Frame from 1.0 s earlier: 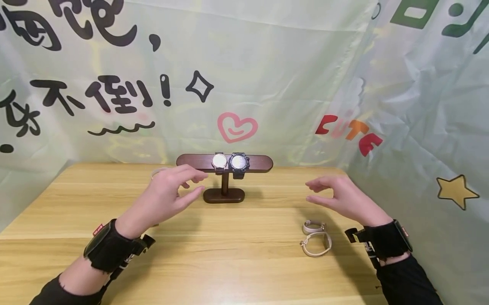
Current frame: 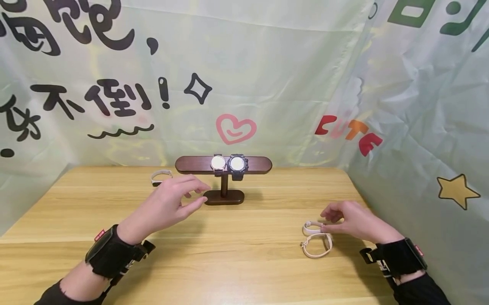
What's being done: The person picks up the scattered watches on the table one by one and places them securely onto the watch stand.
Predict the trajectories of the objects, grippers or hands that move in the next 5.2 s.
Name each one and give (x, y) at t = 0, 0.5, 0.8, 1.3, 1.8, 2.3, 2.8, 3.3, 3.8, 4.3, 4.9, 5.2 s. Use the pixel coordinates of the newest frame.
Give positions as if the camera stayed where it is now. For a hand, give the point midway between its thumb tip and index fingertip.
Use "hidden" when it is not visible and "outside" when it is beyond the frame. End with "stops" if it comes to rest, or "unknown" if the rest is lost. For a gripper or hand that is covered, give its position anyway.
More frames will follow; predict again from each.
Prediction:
small white-strap watch: (313, 228) (313, 226) (312, 226) (310, 224) (310, 221) (308, 221) (306, 220) (304, 217) (289, 214) (268, 213) (246, 218) (232, 219)
left hand: (210, 196) (212, 201) (215, 205) (220, 210) (220, 211) (221, 212) (221, 213) (222, 213) (224, 215) (229, 217) (232, 221) (231, 221)
right hand: (325, 227) (324, 224) (321, 226) (315, 225) (319, 225) (317, 226) (316, 223) (314, 219) (299, 211) (277, 206) (255, 212) (240, 212)

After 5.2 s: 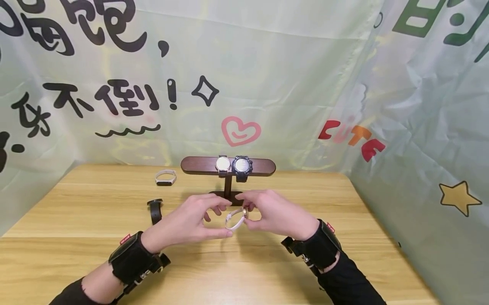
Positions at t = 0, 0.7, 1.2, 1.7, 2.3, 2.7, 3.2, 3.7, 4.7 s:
small white-strap watch: (236, 219) (229, 217) (231, 210) (230, 204) stops
left hand: (235, 222) (233, 221) (232, 217) (233, 211) (232, 210) (233, 211) (232, 206) stops
right hand: (244, 213) (237, 212) (234, 207) stops

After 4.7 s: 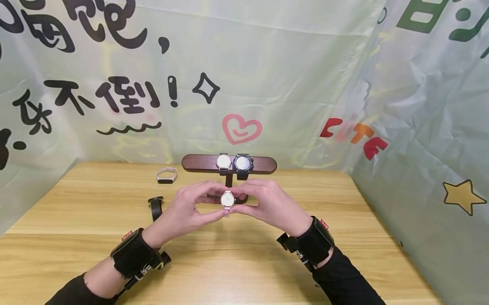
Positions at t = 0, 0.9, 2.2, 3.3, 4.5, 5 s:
small white-strap watch: (228, 200) (212, 188) (172, 164) (184, 162) (193, 162) (197, 163)
left hand: (233, 205) (215, 192) (175, 168) (187, 165) (197, 165) (201, 165)
right hand: (233, 205) (262, 175) (273, 166) stops

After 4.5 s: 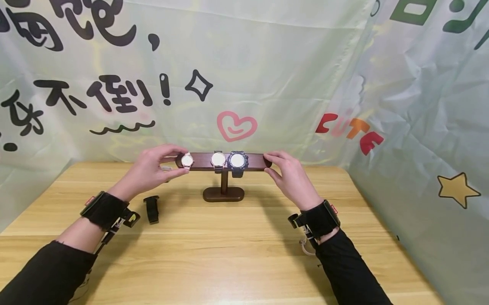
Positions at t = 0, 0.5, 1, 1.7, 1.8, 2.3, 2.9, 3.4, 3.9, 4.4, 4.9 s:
small white-strap watch: (187, 161) (191, 161) (197, 162) (202, 161) stops
left hand: (191, 163) (195, 164) (200, 164) (207, 164) (207, 164) (208, 164) (208, 164) (207, 164) (202, 164) (193, 164) (187, 163)

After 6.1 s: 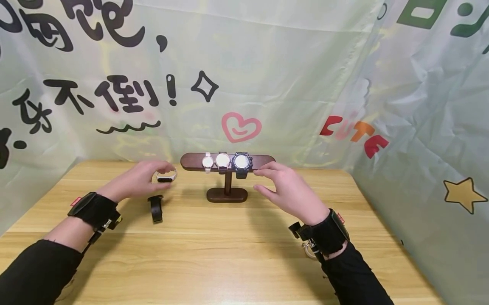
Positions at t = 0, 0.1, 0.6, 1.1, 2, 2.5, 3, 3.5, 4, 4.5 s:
black watch with black dial: (156, 208) (156, 208) (156, 208) (156, 208) (155, 208) (154, 209) (154, 207) (162, 208) (173, 209) (182, 209)
left hand: (176, 179) (173, 181) (163, 196) (162, 200) (162, 199) (163, 201) (163, 204) (171, 211) (183, 212) (193, 209)
right hand: (258, 182) (256, 184) (246, 196) (239, 206) (237, 209) (238, 210) (238, 211) (237, 211) (233, 210) (226, 209)

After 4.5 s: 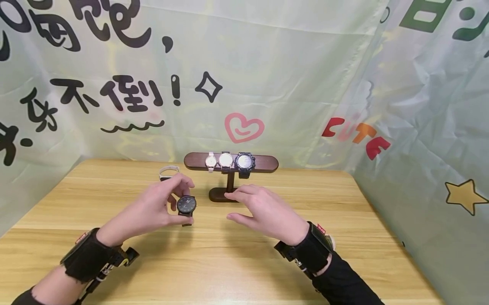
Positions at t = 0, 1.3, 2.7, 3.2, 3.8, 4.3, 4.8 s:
black watch with black dial: (186, 208) (204, 218) (212, 203) (213, 204) (214, 206) (225, 197) (255, 171)
left hand: (197, 208) (213, 220) (213, 206) (211, 208) (212, 210) (202, 194) (193, 165)
right hand: (229, 208) (210, 222) (218, 205) (217, 207) (218, 208) (228, 199) (258, 174)

